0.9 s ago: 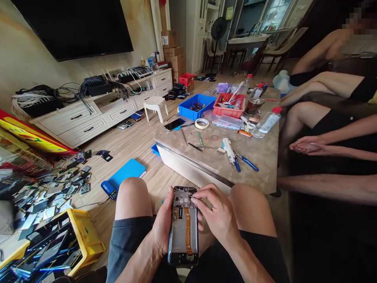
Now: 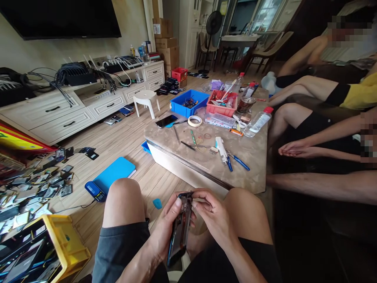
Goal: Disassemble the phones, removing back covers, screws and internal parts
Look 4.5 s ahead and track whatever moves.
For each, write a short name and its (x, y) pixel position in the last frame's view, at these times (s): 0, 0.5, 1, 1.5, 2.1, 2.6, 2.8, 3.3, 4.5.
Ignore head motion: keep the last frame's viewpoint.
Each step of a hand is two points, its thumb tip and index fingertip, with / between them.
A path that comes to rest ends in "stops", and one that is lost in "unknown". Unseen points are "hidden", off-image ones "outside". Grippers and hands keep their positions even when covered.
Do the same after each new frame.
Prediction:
opened phone with orange ribbon cable: (180, 230) (179, 212) (181, 210) (173, 224) (174, 215) (175, 208) (169, 216) (165, 211) (170, 194)
black tweezers: (188, 145) (188, 145) (188, 145) (188, 145) (188, 145) (188, 145) (188, 145) (190, 149) (220, 160)
left hand: (181, 198)/(188, 196) (192, 214)/(182, 192) (188, 215)/(183, 190) (178, 196)/(179, 196) unknown
right hand: (193, 201)/(191, 198) (194, 198)/(186, 196) (195, 197)/(189, 193) (224, 160)/(222, 159) (204, 137)/(207, 135) (201, 145)/(204, 141) (187, 147)/(188, 144) (188, 151)/(190, 149) (211, 162)/(210, 163)

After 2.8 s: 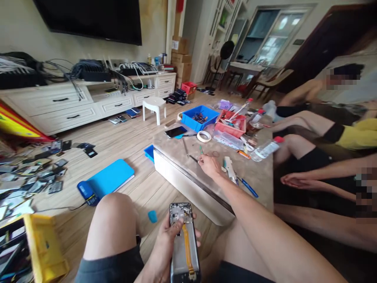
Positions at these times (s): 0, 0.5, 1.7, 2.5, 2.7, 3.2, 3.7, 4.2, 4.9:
opened phone with orange ribbon cable: (183, 242) (178, 234) (182, 214) (188, 239) (190, 246) (190, 248) (190, 251) (190, 254) (189, 255)
black tweezers: (194, 160) (198, 163) (230, 180) (220, 201) (220, 201) (211, 206) (205, 220) (216, 220) (216, 223)
left hand: (186, 213)/(189, 212) (184, 211)/(182, 208) (183, 220)/(179, 196) (193, 215)/(194, 214) (198, 220)/(199, 218) unknown
right hand: (198, 161)/(199, 159) (199, 166)/(201, 164) (223, 182)/(221, 183) (215, 200)/(209, 200) (218, 200)/(213, 200) (216, 205)/(210, 198) (205, 226)/(201, 218) (207, 219)/(202, 214) (207, 221)/(201, 218)

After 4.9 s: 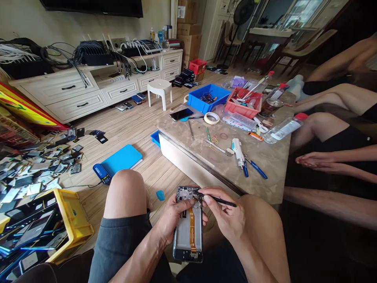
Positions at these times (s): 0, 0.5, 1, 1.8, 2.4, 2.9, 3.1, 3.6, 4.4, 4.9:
opened phone with orange ribbon cable: (188, 224) (189, 224) (188, 224) (186, 223) (182, 216) (185, 220) (181, 226) (184, 225) (181, 225) (179, 226)
black tweezers: (217, 200) (217, 201) (216, 200) (213, 202) (208, 201) (213, 200) (207, 199) (212, 196) (209, 203) (204, 211)
left hand: (195, 200)/(195, 185) (195, 200)/(197, 187) (195, 200)/(196, 186) (193, 202)/(193, 190) (191, 205)/(191, 196) (189, 205)/(192, 194) (190, 203)/(192, 195) (192, 202)/(193, 189) (190, 201)/(190, 189) (184, 197)/(195, 194)
right hand: (207, 196)/(201, 193) (207, 196)/(201, 194) (207, 196)/(201, 194) (202, 198)/(197, 193) (195, 199)/(189, 195) (196, 196)/(192, 194) (197, 195)/(190, 194) (200, 193)/(198, 193) (199, 198)/(192, 194) (197, 203)/(188, 197)

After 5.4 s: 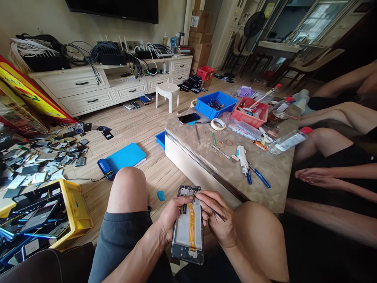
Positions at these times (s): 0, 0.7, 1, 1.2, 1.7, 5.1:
opened phone with orange ribbon cable: (188, 224) (191, 220) (188, 213) (189, 205) (193, 201) (170, 235)
black tweezers: (212, 210) (219, 196) (209, 192) (204, 190) (205, 193) (199, 198)
left hand: (193, 196)/(204, 199) (186, 185)/(205, 198) (190, 186)/(195, 190) (199, 194)/(191, 181) (198, 208)/(190, 180) (180, 208)/(184, 203)
right hand: (206, 201)/(197, 194) (215, 193)/(204, 188) unknown

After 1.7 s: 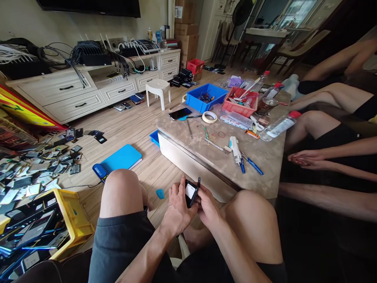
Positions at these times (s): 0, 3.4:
opened phone with orange ribbon cable: (187, 197) (166, 232)
black tweezers: (197, 187) (192, 193)
left hand: (193, 202)/(183, 176) (174, 205)/(179, 199)
right hand: (191, 185)/(190, 185) (183, 198)/(186, 199)

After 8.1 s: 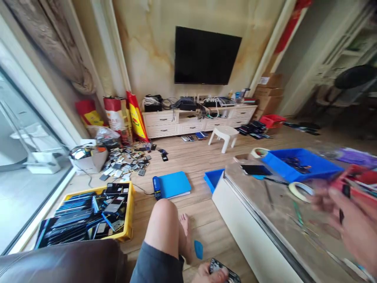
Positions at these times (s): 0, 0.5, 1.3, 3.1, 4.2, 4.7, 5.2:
black tweezers: (345, 201) (262, 260) outside hidden hidden hidden outside
right hand: (324, 193)/(308, 192) (260, 253)/(251, 251) outside/(275, 280) unknown

